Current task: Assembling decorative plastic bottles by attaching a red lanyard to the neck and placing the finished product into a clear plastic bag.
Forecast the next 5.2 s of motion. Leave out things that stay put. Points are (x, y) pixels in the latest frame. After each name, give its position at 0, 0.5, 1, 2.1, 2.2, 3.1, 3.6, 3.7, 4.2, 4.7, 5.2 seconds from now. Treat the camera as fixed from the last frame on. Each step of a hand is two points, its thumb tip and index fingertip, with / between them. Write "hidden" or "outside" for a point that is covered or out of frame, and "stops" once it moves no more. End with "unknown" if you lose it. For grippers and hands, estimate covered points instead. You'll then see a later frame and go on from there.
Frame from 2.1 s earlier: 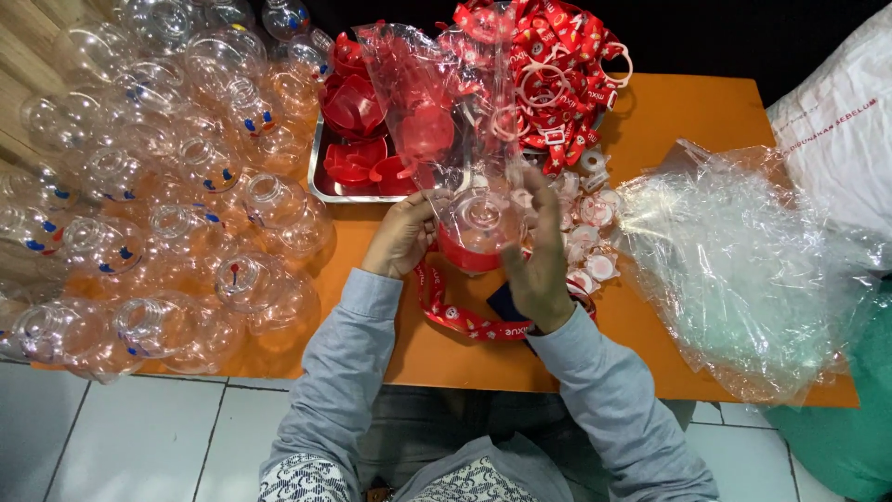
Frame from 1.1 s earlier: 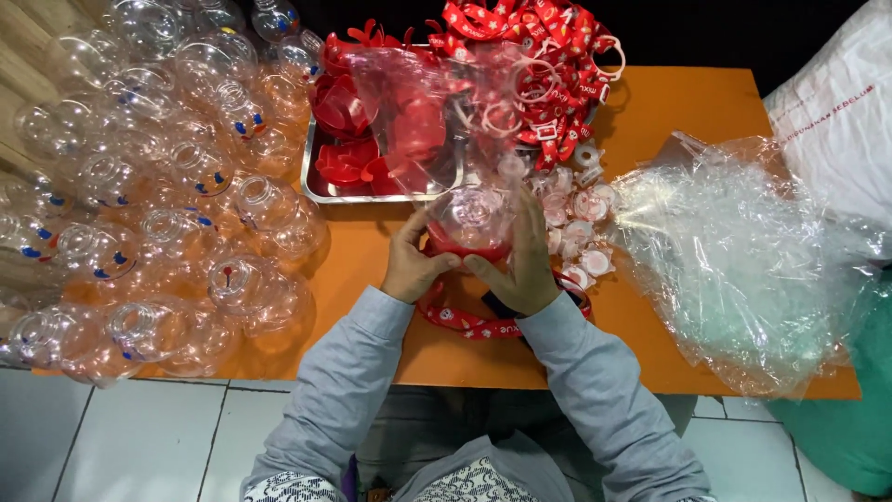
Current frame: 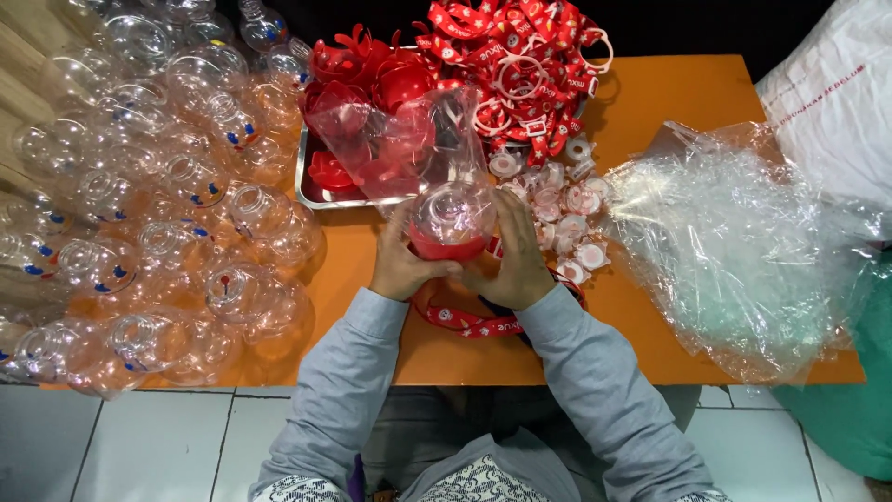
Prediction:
clear plastic bag: (414, 156) (423, 164) (419, 163) (429, 176) (427, 184) (436, 197) (436, 207) (436, 206) (437, 206) (440, 213) (443, 212)
left hand: (467, 272)/(435, 200) (466, 269)/(414, 180) (462, 277)/(405, 187) (408, 238)/(411, 241) (414, 239)/(413, 242) (410, 247)/(411, 240) (415, 252)/(421, 241) (413, 253)/(419, 241) (410, 243)/(416, 238) (414, 252)/(419, 248) (411, 253)/(418, 239)
right hand: (449, 269)/(488, 194) (448, 271)/(481, 201) (458, 267)/(480, 202) (484, 231)/(488, 239) (484, 231)/(488, 239) (486, 240)/(492, 243) (485, 243)/(493, 250) (484, 244)/(491, 250) (481, 247)/(486, 248) (480, 253)/(487, 255) (477, 248)/(483, 247)

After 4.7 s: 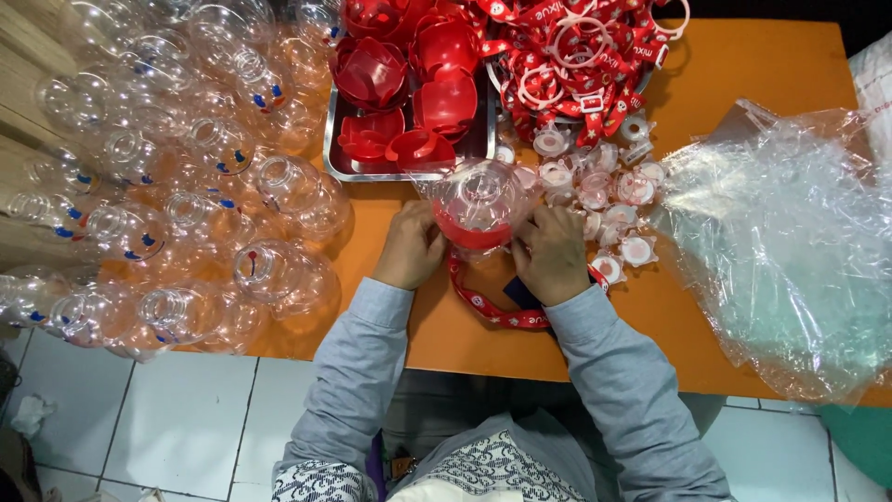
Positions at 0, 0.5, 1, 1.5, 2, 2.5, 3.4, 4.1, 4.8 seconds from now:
clear bottle with red base: (478, 208) (479, 206) (477, 198) (477, 204) (477, 239) (511, 266) (520, 257) (542, 241) (588, 280)
clear plastic bag: (474, 192) (478, 193) (476, 189) (473, 193) (475, 213) (507, 257) (518, 259) (533, 246) (566, 282)
red printed lanyard: (502, 317) (502, 317) (502, 317) (502, 317) (495, 334) (531, 365) (534, 322) (573, 264) (578, 249)
left hand: (444, 232)/(450, 228) (442, 236)/(450, 221) (444, 227)/(451, 224) (441, 228)/(446, 227) (473, 243)/(456, 213) (446, 238)/(427, 212) (483, 237)/(467, 202) (500, 265)/(453, 198) (480, 243)/(527, 189)
right hand: (514, 238)/(522, 241) (512, 235)/(520, 233) (507, 227)/(505, 230) (506, 234)/(515, 234) (494, 250)/(539, 167) (538, 227)/(537, 207) (551, 231)/(566, 205) (625, 213)/(622, 165) (648, 187)/(648, 172)

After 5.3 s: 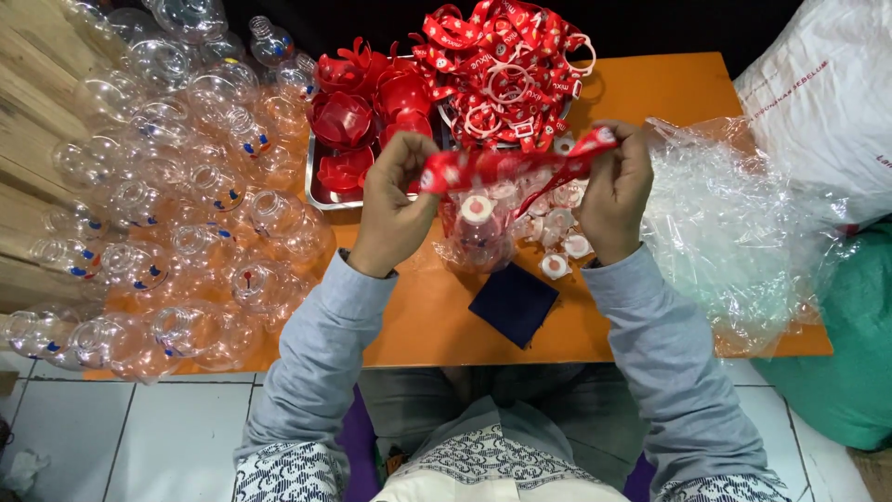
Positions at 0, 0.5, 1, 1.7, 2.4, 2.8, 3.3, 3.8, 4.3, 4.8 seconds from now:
red printed lanyard: (509, 165) (501, 123) (498, 112) (487, 152) (492, 146) (475, 134) (472, 130) (490, 102) (443, 127) (471, 150)
left hand: (447, 169)/(441, 156) (437, 106)/(447, 76) (502, 118)/(529, 58) (494, 163)/(491, 162) (452, 174)/(449, 180) (433, 167)/(432, 177) (489, 112)/(493, 130) (468, 108)/(480, 132) (483, 143)/(514, 162) (487, 140)/(521, 157)
right hand: (612, 132)/(597, 126) (576, 141)/(559, 170) (470, 159)/(477, 146) (477, 156)/(470, 143) (500, 146)/(482, 133) (477, 120)/(471, 116) (463, 120)/(456, 105) (485, 97)/(492, 58) (542, 144)/(516, 150) (542, 201)/(537, 198)

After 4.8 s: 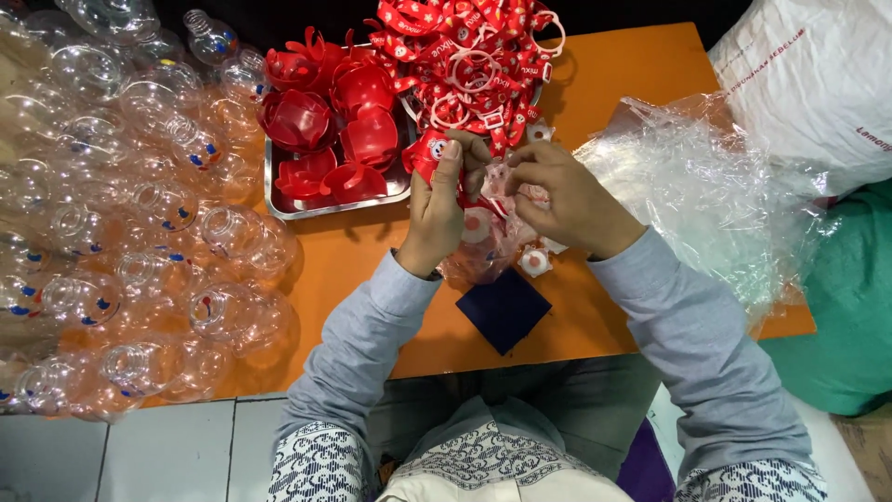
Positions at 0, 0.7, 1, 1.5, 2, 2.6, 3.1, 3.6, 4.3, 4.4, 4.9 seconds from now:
red printed lanyard: (432, 156) (440, 154) (448, 144) (475, 138) (500, 151) (504, 136) (508, 104) (495, 201) (496, 130) (494, 132) (492, 115)
left hand: (451, 143)/(489, 158) (465, 142)/(501, 157) (496, 147)/(518, 145) (467, 169)/(486, 147) (451, 218)/(465, 199) (446, 169)/(466, 141) (516, 199)/(517, 157) (453, 125)/(470, 100) (460, 92)/(466, 73) (463, 77)/(456, 91) (456, 53)/(438, 102)
right hand: (516, 199)/(511, 196) (520, 222)/(511, 207) (516, 177)/(529, 175) (458, 175)/(483, 191) (484, 146)/(464, 157) (497, 147)/(475, 174) (501, 92)/(459, 91) (482, 171)/(477, 79) (507, 153)/(513, 129) (473, 193)/(464, 137) (477, 149)/(479, 150)

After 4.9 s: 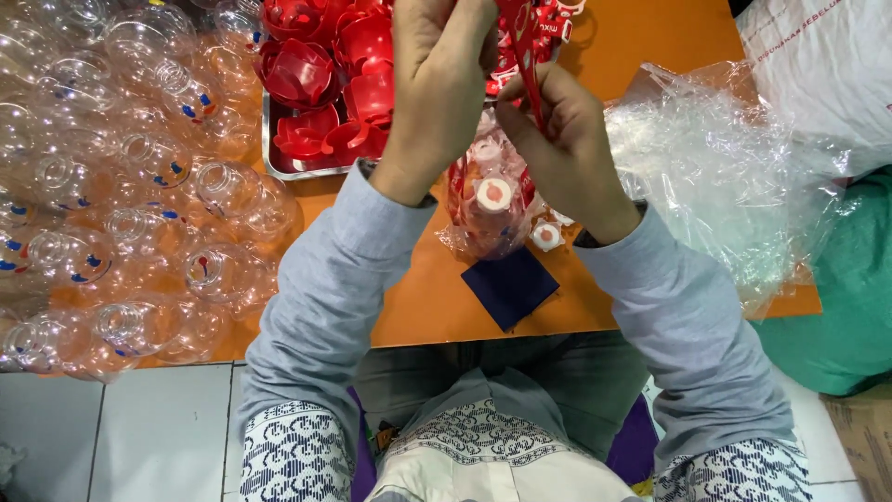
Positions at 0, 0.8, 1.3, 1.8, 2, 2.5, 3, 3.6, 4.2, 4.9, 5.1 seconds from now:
red printed lanyard: (521, 63) (533, 95) (535, 116) (537, 127) (547, 123) (580, 119) (482, 150) (505, 175) stops
left hand: outside/(464, 43) (499, 95)/(505, 38) (523, 181)/(476, 120) (513, 170)/(500, 162) (510, 181)/(506, 164) (497, 189)/(492, 186) (499, 198)/(472, 171) (501, 193)/(499, 172) (487, 196)/(484, 173) (484, 205)/(489, 168) (489, 194)/(488, 166)
right hand: (498, 104)/(502, 105) (539, 93)/(514, 75) (555, 109)/(524, 100) (551, 107)/(515, 89) (571, 102)/(532, 87) (604, 95)/(567, 115) (518, 159)/(488, 139) (527, 169)/(507, 150) (489, 196)/(497, 169) (498, 196)/(487, 155) (501, 195)/(490, 153)

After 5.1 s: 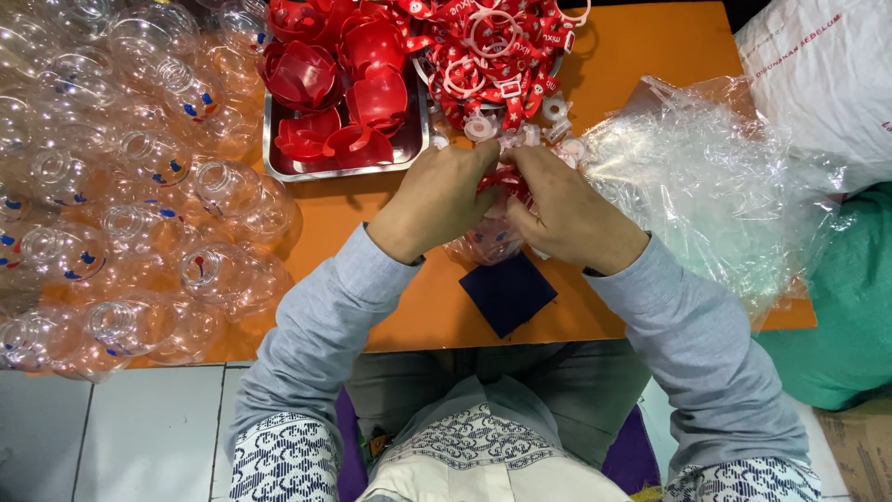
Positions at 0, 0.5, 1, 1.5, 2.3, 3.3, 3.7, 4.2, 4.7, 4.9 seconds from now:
clear bottle with red base: (492, 230) (492, 230) (492, 230) (492, 230) (492, 230) (492, 230) (491, 225) (478, 227) (476, 232) (472, 235)
clear plastic bag: (489, 241) (489, 241) (489, 241) (489, 241) (489, 241) (489, 241) (486, 237) (475, 239) (472, 246) (469, 247)
red printed lanyard: (502, 184) (498, 185) (498, 176) (487, 170) (485, 157) (475, 164) (470, 180) (457, 185) (448, 184) (444, 193)
left hand: (491, 198)/(490, 170) (489, 206)/(488, 166) (477, 225)/(476, 202) (474, 199)/(485, 191) (470, 178)/(493, 123) (462, 175)/(476, 152) (476, 200)/(446, 162) (447, 221)/(438, 149) (433, 198)/(434, 173) (439, 210)/(434, 185)
right hand: (503, 199)/(493, 157) (506, 189)/(497, 175) (510, 184)/(500, 171) (506, 176)/(504, 162) (501, 176)/(506, 171) (500, 175)/(498, 166) (504, 178)/(491, 159) (496, 180)/(458, 166) (497, 187)/(459, 181) (493, 191)/(452, 190)

